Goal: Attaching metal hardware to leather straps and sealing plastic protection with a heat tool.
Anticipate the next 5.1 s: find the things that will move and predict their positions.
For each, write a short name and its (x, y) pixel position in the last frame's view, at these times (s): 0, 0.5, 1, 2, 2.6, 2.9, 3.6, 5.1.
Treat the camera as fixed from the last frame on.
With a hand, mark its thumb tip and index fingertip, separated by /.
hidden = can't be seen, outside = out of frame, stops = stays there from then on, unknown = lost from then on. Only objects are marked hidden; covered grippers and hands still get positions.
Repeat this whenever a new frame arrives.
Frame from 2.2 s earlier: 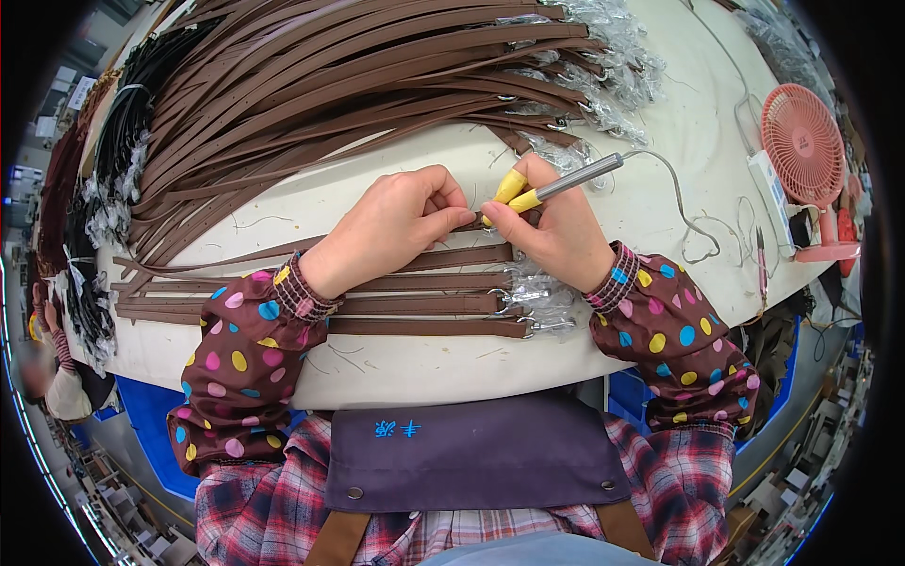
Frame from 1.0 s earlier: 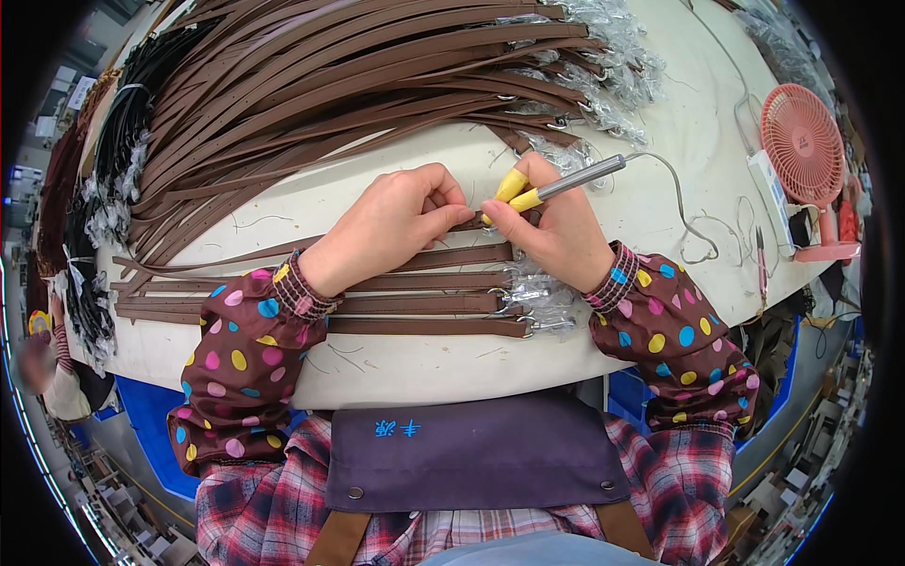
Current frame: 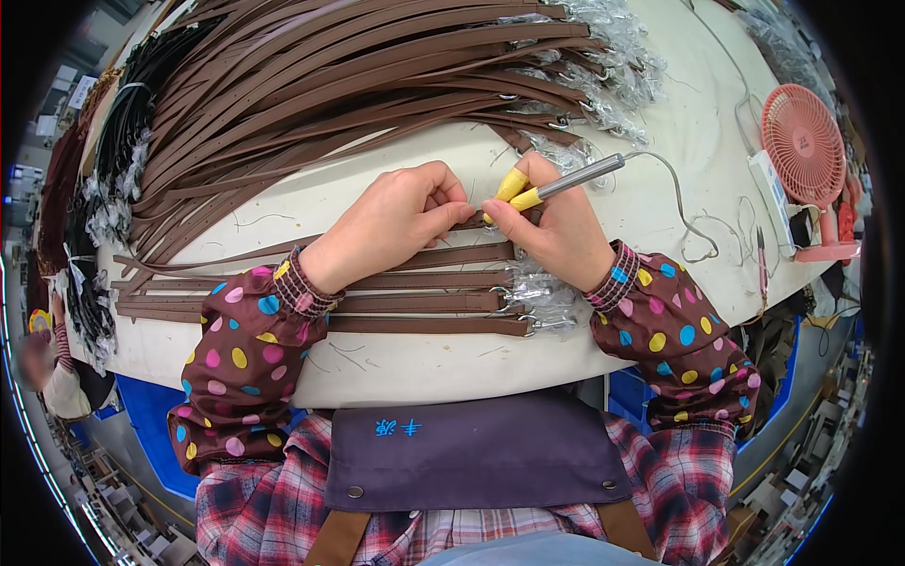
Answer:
yellow and silver corded heat tool: (556, 185) (558, 185) (554, 182) (553, 184) (550, 226) (558, 220) (560, 221) (546, 293)
brown leather strap with metal clasp: (304, 243) (305, 243) (305, 242) (304, 243) (309, 245) (304, 238) (300, 244) (292, 276)
small bunch of brown leather straps: (353, 294) (353, 294) (353, 294) (353, 294) (353, 294) (353, 294) (353, 294) (310, 298)
left hand: (468, 209)/(454, 212) (467, 207)/(454, 212) (467, 205)/(454, 211) (464, 194)/(453, 203) (465, 228)/(450, 209) (457, 211)/(451, 206) (468, 211)/(469, 197) (435, 316)/(463, 268)

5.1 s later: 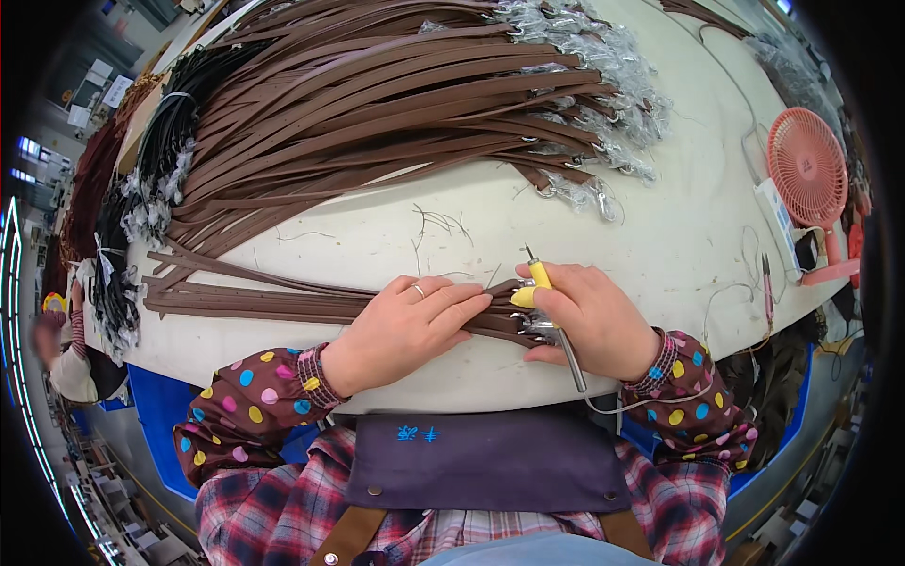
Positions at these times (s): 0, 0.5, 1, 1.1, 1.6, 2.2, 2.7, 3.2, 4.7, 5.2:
yellow and silver corded heat tool: (557, 320) (599, 272) (599, 237) (585, 225) (578, 224) (566, 234) (564, 243) (557, 242) (577, 292) (534, 266)
brown leather strap with metal clasp: (325, 290) (335, 273) stops
brown leather strap with metal clasp: hidden (421, 159) (347, 246) (337, 244) (364, 251) (374, 240) (331, 221) (352, 230) (355, 254) (353, 254)
small bunch of brown leather straps: (342, 308) (391, 323) stops
left hand: (455, 339)/(482, 294) (437, 180)/(447, 158) (328, 259)/(346, 241) (329, 260)/(339, 242) (477, 234)/(469, 209) (435, 233)/(421, 229) (100, 198)/(96, 201) (398, 297)/(399, 246) (487, 274)/(480, 245) (479, 272)/(470, 247)
right hand: (535, 356)/(527, 295) (556, 277)/(568, 229) (568, 223)/(573, 197) (559, 219)/(558, 193) (550, 222)/(549, 192) (524, 235)/(535, 208) (523, 242)/(535, 220) (522, 252)/(522, 214) (543, 294)/(545, 270) (514, 274)/(513, 255)

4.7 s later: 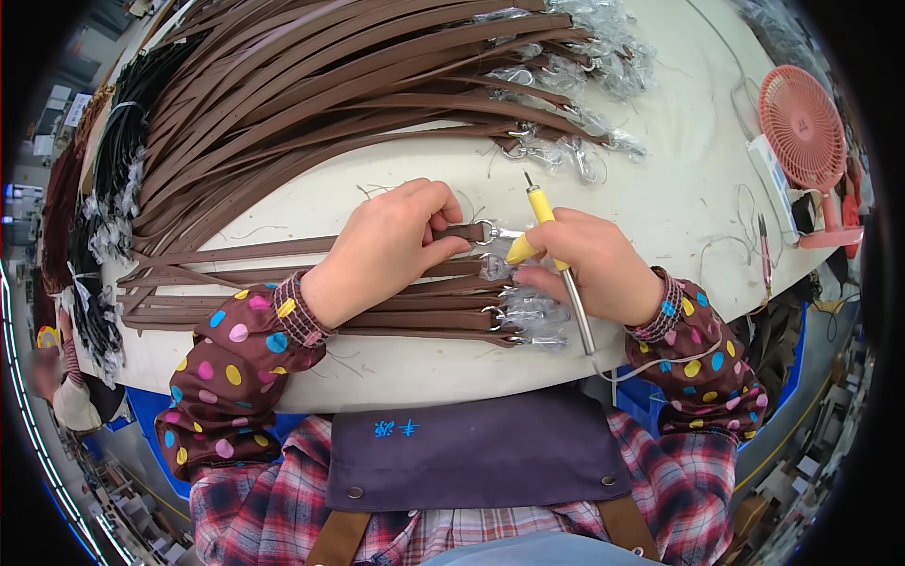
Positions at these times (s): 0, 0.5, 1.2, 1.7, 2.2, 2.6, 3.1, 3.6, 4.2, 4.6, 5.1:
yellow and silver corded heat tool: (563, 266) (512, 238) (586, 227) (556, 202) (560, 209) (559, 210) (557, 211) (555, 210) (559, 205) stops
left hand: (459, 250)/(449, 218) (451, 249)/(438, 222) (463, 225)/(448, 222) (462, 220)/(449, 220) (464, 222)/(451, 221) (466, 221)/(451, 222) (466, 220)/(451, 222) (467, 220)/(451, 222) (463, 217)/(446, 216) (461, 209)/(447, 212) (460, 209)/(446, 212)
right hand: (524, 270)/(524, 243) (489, 248)/(486, 228) (526, 198)/(505, 165) (497, 219)/(515, 208) (501, 224)/(524, 208) (500, 225)/(523, 210) (498, 227)/(521, 211) (497, 226)/(521, 209) (500, 217)/(525, 202) stops

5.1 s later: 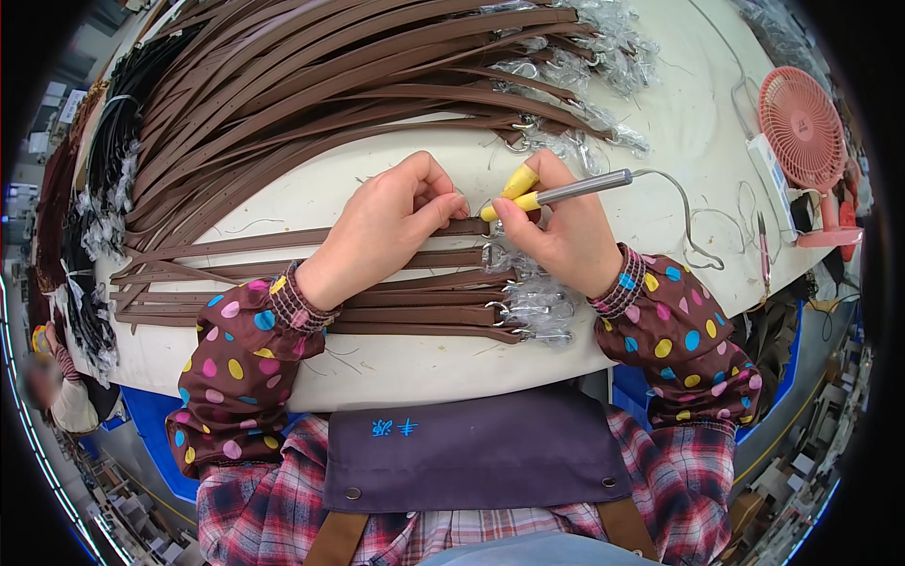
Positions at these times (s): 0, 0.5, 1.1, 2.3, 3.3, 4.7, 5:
yellow and silver corded heat tool: (552, 195) (577, 192) (587, 187) (550, 208) (547, 209) (558, 192) (550, 195)
left hand: (457, 200)/(443, 203) (451, 230)/(440, 208) (469, 237)/(461, 218) (460, 219)/(446, 216) (460, 218)/(445, 216) (456, 206)/(446, 204) (456, 194)/(446, 199)
right hand: (494, 207)/(519, 193) (515, 193)/(535, 180) (531, 185)/(542, 178) (491, 218)/(514, 203) (489, 220)/(512, 204) (497, 202)/(517, 187) (492, 205)/(511, 192)

